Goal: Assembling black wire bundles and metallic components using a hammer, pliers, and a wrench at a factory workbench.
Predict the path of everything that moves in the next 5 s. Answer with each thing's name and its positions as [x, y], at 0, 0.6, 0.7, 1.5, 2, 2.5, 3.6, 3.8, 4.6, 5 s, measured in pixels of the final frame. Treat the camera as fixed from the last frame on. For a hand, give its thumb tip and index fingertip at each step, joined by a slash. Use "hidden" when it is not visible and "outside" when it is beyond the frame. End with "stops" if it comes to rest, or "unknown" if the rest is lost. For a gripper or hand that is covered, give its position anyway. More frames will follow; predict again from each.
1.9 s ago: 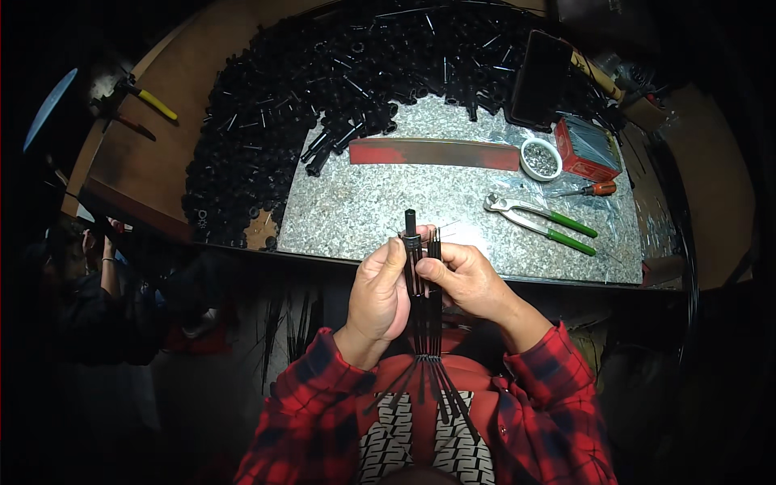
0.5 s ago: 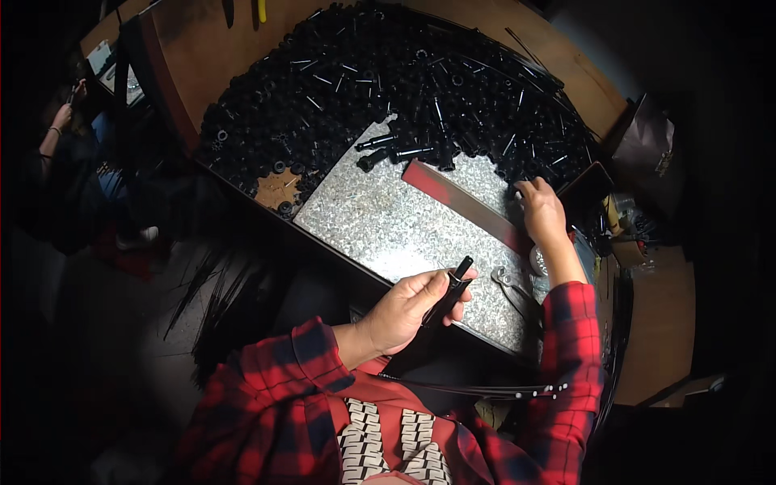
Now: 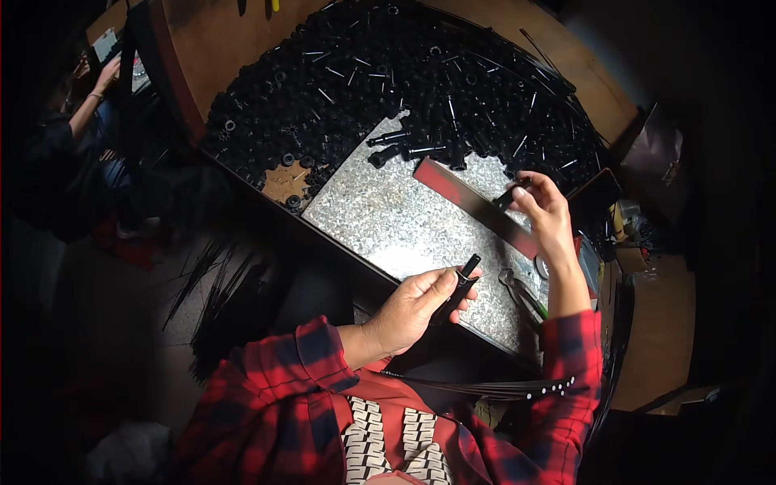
bundle of black umbrella ribs with shaft: [441, 310] [448, 321] [446, 321] [446, 320] [439, 319] [446, 320] [419, 325] [417, 326] [412, 326] [411, 310]
black plastic umbrella runner sleeve: [510, 195] [494, 252] [489, 256] [482, 263] [477, 258] [479, 261] [445, 249] [438, 251] [439, 260] [443, 240]
left hand: [451, 272]/[477, 273] [461, 278]/[484, 294] [460, 279]/[480, 299] [460, 281]/[479, 302] [451, 275]/[478, 282] [456, 279]/[481, 285] [425, 271]/[450, 265] [422, 272]/[445, 268] [426, 284]/[451, 268] [415, 259]/[437, 248]
right hand: [515, 191]/[515, 178] [508, 247]/[502, 214] [502, 252]/[501, 217] [487, 260]/[491, 227] [457, 299]/[461, 271] [464, 304]/[467, 283] [433, 297]/[425, 310] [434, 295]/[424, 312] [430, 298]/[428, 319] [426, 288]/[428, 308]

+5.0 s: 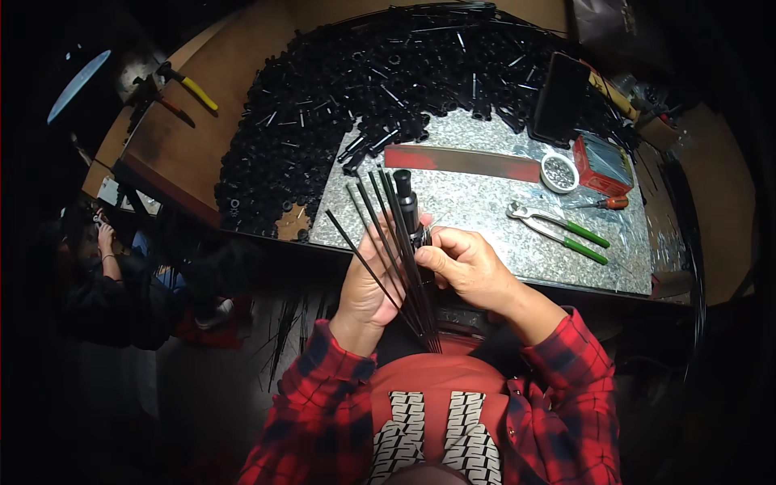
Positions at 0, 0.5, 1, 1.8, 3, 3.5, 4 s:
bundle of black umbrella ribs with shaft: [410, 279] [350, 267] [344, 267] stops
black plastic umbrella runner sleeve: [409, 206] [352, 207] [343, 229] [350, 227] [345, 218] [344, 224] [335, 223]
left hand: [383, 233]/[412, 215] [367, 234]/[362, 228] [358, 260]/[354, 233] [350, 254]/[355, 227] [348, 247]/[355, 235] [344, 256]/[352, 233] [347, 255]/[342, 232]
right hand: [414, 254]/[431, 271] [371, 254]/[395, 259] [366, 271]/[387, 277] [365, 267]/[389, 272] [362, 261]/[392, 270] [360, 262]/[385, 275] [363, 263]/[382, 269]

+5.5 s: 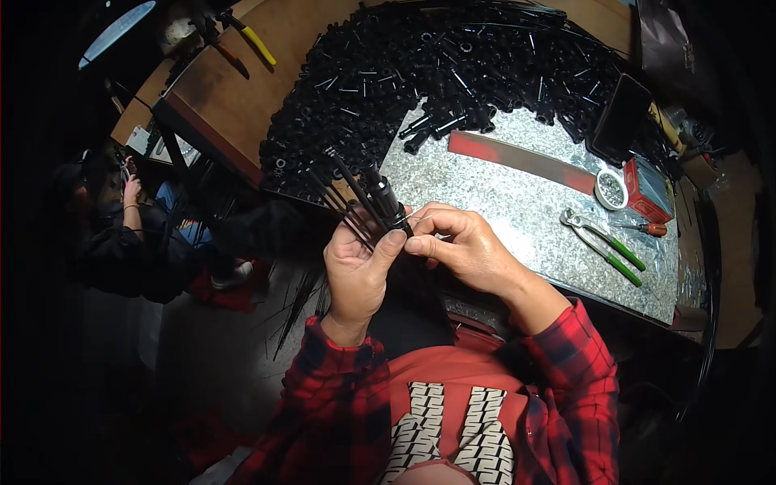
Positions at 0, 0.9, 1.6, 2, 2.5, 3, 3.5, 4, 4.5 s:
bundle of black umbrella ribs with shaft: [383, 245] [378, 241] [378, 248] [379, 253] [369, 237] [397, 244] [423, 258] stops
black plastic umbrella runner sleeve: [386, 200] [373, 198] [368, 214] [369, 222] [344, 219] [370, 220] [422, 244] [426, 254] [430, 250]
green-handled pincers: [603, 242] [603, 242] [603, 242] [603, 242] [603, 242] [599, 242] [598, 235] [543, 251] [506, 291]
left hand: [400, 229]/[391, 206] [401, 232]/[383, 198] [395, 234]/[383, 215] [399, 237]/[389, 226] [401, 233]/[395, 216] [416, 228]/[405, 231] [460, 260]/[446, 255] [464, 310]/[439, 276] [463, 310]/[462, 256]
right hand: [408, 244]/[416, 248] [400, 234]/[415, 243] [402, 250]/[413, 249] [399, 251]/[419, 248] [466, 268]/[481, 246] [594, 264]/[611, 255] [587, 261]/[603, 267] [562, 249]/[575, 229] [524, 314]/[542, 297]

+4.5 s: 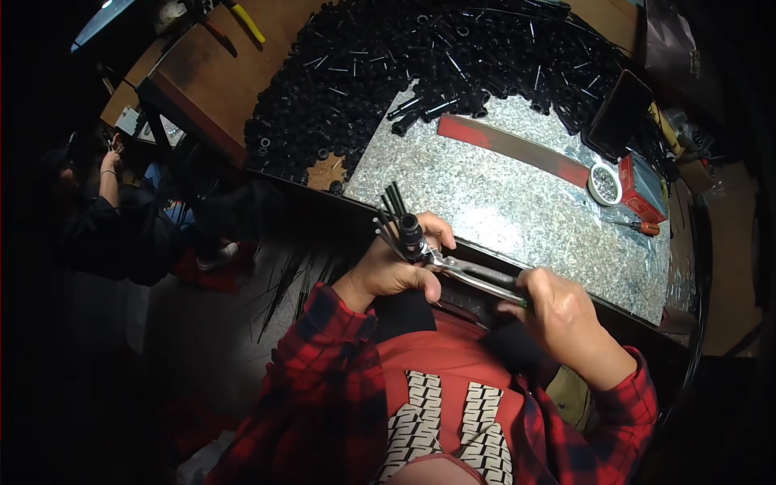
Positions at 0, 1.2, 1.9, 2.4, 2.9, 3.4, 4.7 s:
bundle of black umbrella ribs with shaft: [405, 249] [422, 236] [419, 240] [412, 234] [439, 250] [435, 255] [436, 264]
black plastic umbrella runner sleeve: [412, 235] [434, 220] [428, 219] [422, 208] [454, 235] [449, 244] [448, 256]
green-handled pincers: [491, 281] [493, 305] [490, 273] [490, 264] [519, 280] [507, 285] [471, 244]
left hand: [445, 299]/[446, 243] [455, 287]/[451, 247] [452, 285]/[450, 244] [455, 271]/[442, 235] [473, 306]/[453, 236] [472, 309]/[449, 246] [472, 273]/[462, 268]
right hand: [509, 306]/[528, 290] [510, 307]/[504, 329] [505, 312]/[494, 282] [503, 295]/[516, 288] [548, 294]/[562, 276] [539, 295]/[551, 288] [471, 276]/[480, 273]

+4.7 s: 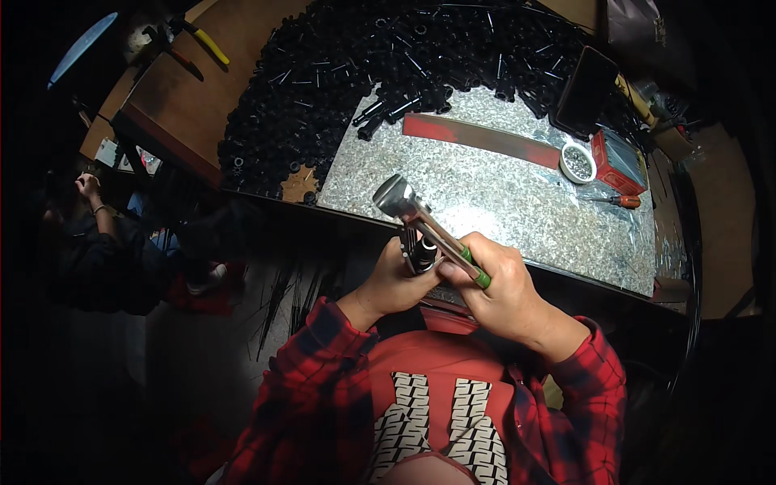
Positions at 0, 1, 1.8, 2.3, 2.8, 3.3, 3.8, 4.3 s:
bundle of black umbrella ribs with shaft: [413, 262] [378, 250] [392, 245] [398, 245] [393, 265] [392, 254] [399, 241] [415, 248]
black plastic umbrella runner sleeve: [424, 252] [380, 233] [398, 225] [403, 225] [407, 262] [406, 249] [413, 229] [434, 240]
green-handled pincers: [443, 238] [526, 219] [491, 243] [498, 248] [485, 297] [485, 282] [486, 270] [494, 274]
left hand: [450, 266]/[439, 262] [427, 261]/[397, 247] [437, 269]/[422, 225] [441, 266]/[432, 233] [426, 311]/[437, 255] [431, 299]/[441, 252] [436, 282]/[442, 245] [448, 297]/[453, 250]
right hand: [447, 269]/[457, 265] [542, 246]/[559, 231] [527, 245]/[544, 246] [529, 250]/[545, 252] [511, 327]/[525, 306] [512, 312]/[520, 273] [518, 296]/[523, 269] [530, 304]/[514, 256]

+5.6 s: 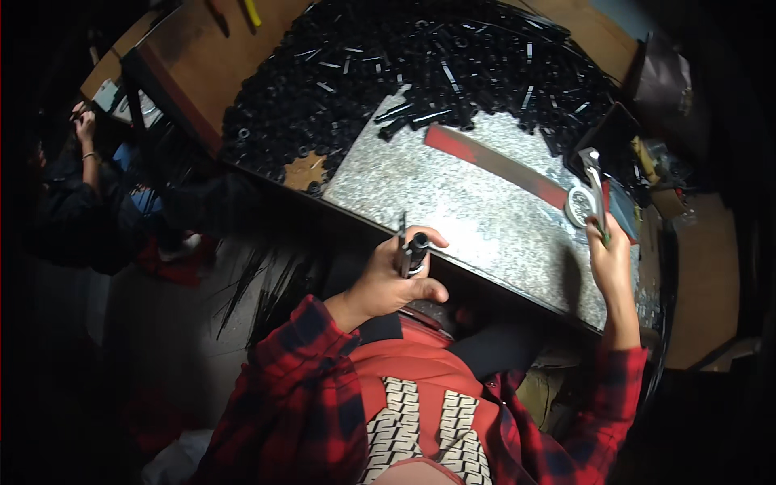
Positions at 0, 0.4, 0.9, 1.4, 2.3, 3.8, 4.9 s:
bundle of black umbrella ribs with shaft: [405, 262] [395, 281] [398, 275] [407, 277] [426, 274] [413, 271] [419, 269]
black plastic umbrella runner sleeve: [417, 250] [410, 278] [411, 275] [419, 273] [444, 264] [427, 259] [433, 257]
green-handled pincers: [600, 206] [575, 198] [576, 192] [575, 187] [497, 265] stops
left hand: [448, 297]/[441, 244] [445, 326]/[447, 259] [445, 320]/[445, 257] [450, 319]/[450, 259] [459, 318]/[454, 238] [446, 317]/[442, 236] [447, 314]/[440, 233]
right hand: [595, 224]/[593, 223] [591, 217]/[591, 215] [588, 210]/[588, 209] [583, 209]/[587, 205] [450, 281]/[450, 281] [438, 280]/[437, 276] [439, 276]/[437, 272]

